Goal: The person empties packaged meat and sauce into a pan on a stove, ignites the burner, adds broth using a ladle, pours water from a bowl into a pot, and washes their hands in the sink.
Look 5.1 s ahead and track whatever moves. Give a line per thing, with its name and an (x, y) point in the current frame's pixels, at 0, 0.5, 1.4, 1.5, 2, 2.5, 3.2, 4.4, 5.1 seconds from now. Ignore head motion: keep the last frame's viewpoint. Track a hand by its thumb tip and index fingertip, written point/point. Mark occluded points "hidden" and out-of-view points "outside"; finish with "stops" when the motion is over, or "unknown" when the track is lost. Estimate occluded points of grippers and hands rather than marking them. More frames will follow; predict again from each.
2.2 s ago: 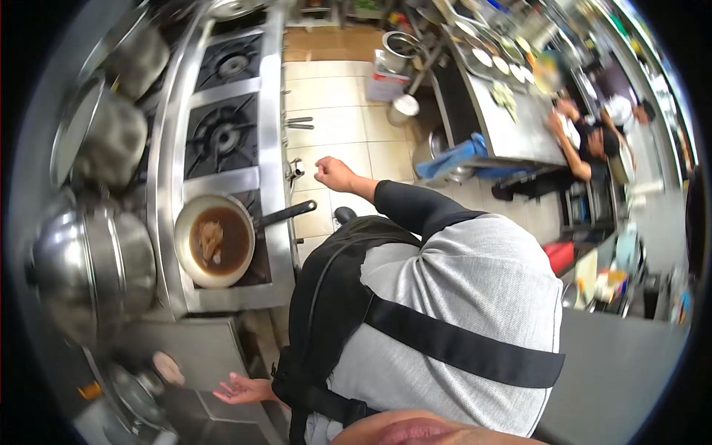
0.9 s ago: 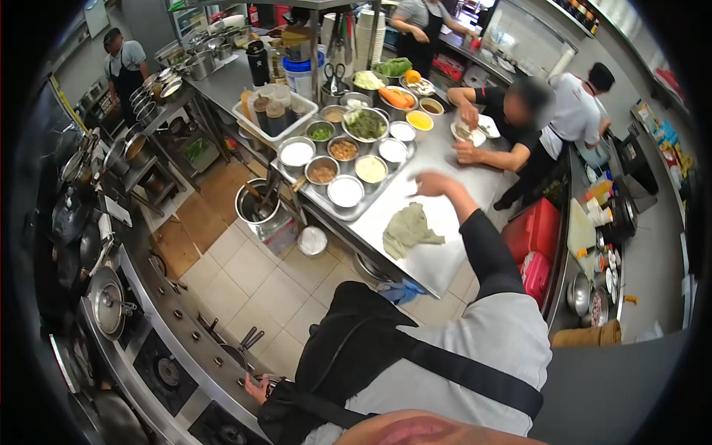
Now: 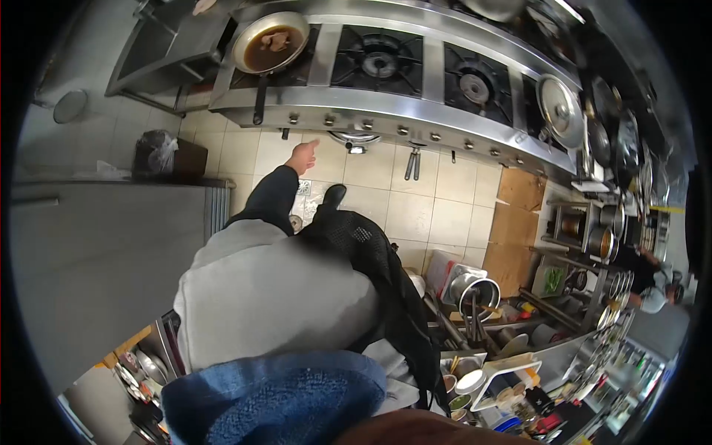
red stove lighter: (517, 435) (510, 308) (282, 57) (284, 58) (302, 58) (537, 399) outside hidden outside
left hand: (318, 139)/(315, 147) (286, 121)/(297, 119) (266, 88)/(270, 95) (267, 87)/(272, 95) (277, 87)/(285, 94) (342, 125)/(342, 127) (428, 115)/(426, 104) (394, 89)/(392, 83) (335, 292)/(330, 297)
right hand: (518, 353)/(534, 362) (502, 298)/(518, 298) (295, 68)/(295, 77) (295, 68)/(297, 77) (305, 65)/(311, 73) (521, 396)/(523, 396) outside (566, 133)/(567, 132) (334, 111)/(323, 103)

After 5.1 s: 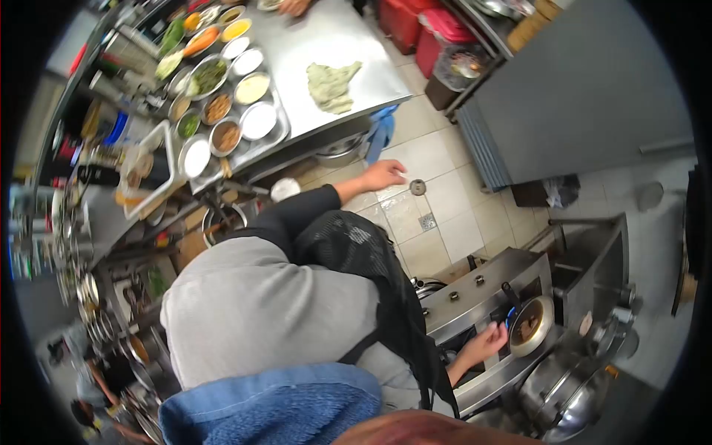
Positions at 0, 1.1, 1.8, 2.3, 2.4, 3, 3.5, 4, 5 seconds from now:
long steel ladle with wooden handle: hidden (213, 217) (200, 223) (166, 227) (147, 232) (406, 60) (512, 413) outside outside
left hand: (404, 182)/(403, 173) (196, 201)/(195, 204) (194, 210)/(191, 211) (152, 213)/(148, 216) (131, 215)/(128, 216) (404, 224)/(408, 212) (474, 155)/(477, 152) (423, 199)/(438, 196) (458, 184)/(469, 179)
right hand: (493, 326)/(500, 324) (437, 199)/(441, 199) (413, 241)/(416, 241) (397, 228)/(400, 228) (397, 226)/(399, 226) (395, 263)/(404, 219) (442, 390)/(453, 390) outside outside

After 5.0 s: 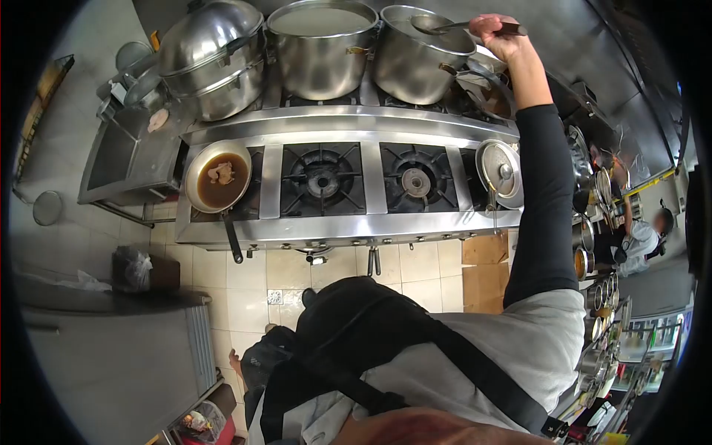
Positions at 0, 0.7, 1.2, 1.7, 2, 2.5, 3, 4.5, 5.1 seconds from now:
long steel ladle with wooden handle: (458, 26) (243, 156) (240, 177) (262, 193) (322, 274) (401, 402) outside outside outside
left hand: (249, 352)/(235, 350) (243, 351)/(235, 352) (246, 359)/(241, 360) (235, 233)/(237, 205) (311, 266)/(322, 255) (400, 391)/(400, 382) outside outside outside
right hand: (483, 18)/(484, 20) (275, 148)/(275, 151) (257, 203)/(256, 177) (269, 238)/(269, 239) (320, 302)/(280, 297) outside outside outside outside

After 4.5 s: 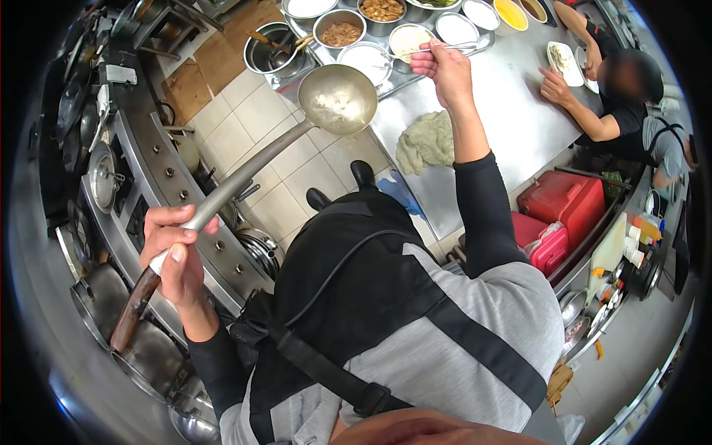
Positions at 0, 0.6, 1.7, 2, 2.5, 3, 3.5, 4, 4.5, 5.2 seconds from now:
long steel ladle with wooden handle: (245, 174) (249, 164) (286, 140) (291, 134) (324, 104) (347, 98) (367, 78) (317, 113) (195, 386) (243, 374)
small metal spoon: (428, 50) (428, 47) (466, 50) (463, 49) (502, 47) (509, 47) (509, 47) (473, 19) hidden hidden
left hand: (176, 253)/(192, 235) (181, 238)/(198, 221) (195, 221)/(215, 205) (201, 209)/(220, 195) (234, 161)/(254, 148) (243, 153)/(265, 143) (272, 112)/(294, 106) (224, 195)/(248, 176) (226, 367)/(210, 373) (360, 370)/(358, 378)
right hand: (435, 42)/(421, 49) (437, 37)/(422, 44) (483, 41)/(469, 48) (476, 43)/(462, 47) (518, 45)/(503, 46) (508, 41)/(495, 41) (524, 46)/(510, 44) (465, 13)/(472, 20) (193, 350)/(201, 357) (248, 366)/(242, 362)

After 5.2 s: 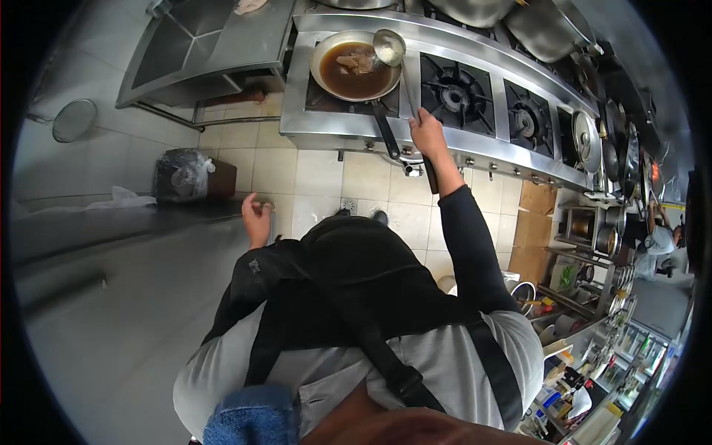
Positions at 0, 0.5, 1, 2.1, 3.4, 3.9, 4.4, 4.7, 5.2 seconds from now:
long steel ladle with wooden handle: (409, 98) (399, 85) (395, 83) (365, 98) stops
large steel mixing bowl: hidden hidden hidden outside outside (181, 19) (174, 8) outside outside
left hand: (266, 207)/(255, 194) (261, 209)/(250, 198) (262, 187)/(261, 183) (217, 37)/(217, 32) outside/(187, 0) (155, 30)/(153, 33) (148, 23)/(148, 23) (153, 7)/(159, 1) outside
right hand: (413, 118)/(418, 111) (405, 106)/(408, 104) (398, 108)/(402, 100) (260, 65)/(268, 49) outside (214, 3)/(215, 4) outside outside outside

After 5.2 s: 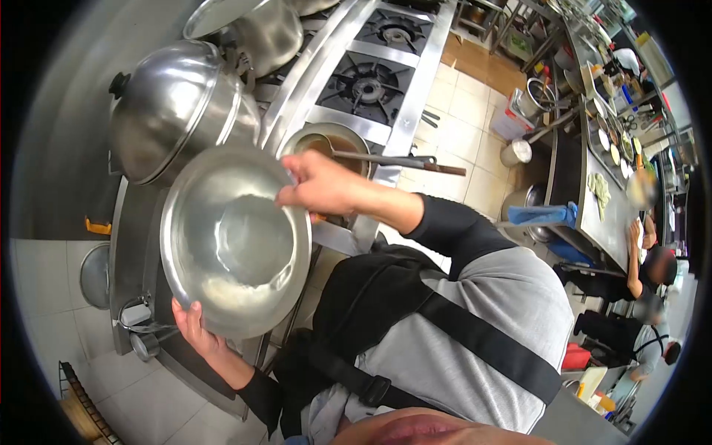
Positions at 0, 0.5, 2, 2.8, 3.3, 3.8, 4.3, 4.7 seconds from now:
large steel mixing bowl: (236, 240) (413, 127) outside outside outside outside outside outside
left hand: (196, 301)/(186, 286) (331, 169)/(317, 149) outside outside outside outside (478, 84)/(470, 92) (500, 58)/(488, 62)
right hand: (281, 200)/(281, 192) (474, 116)/(466, 107) outside outside outside outside outside outside

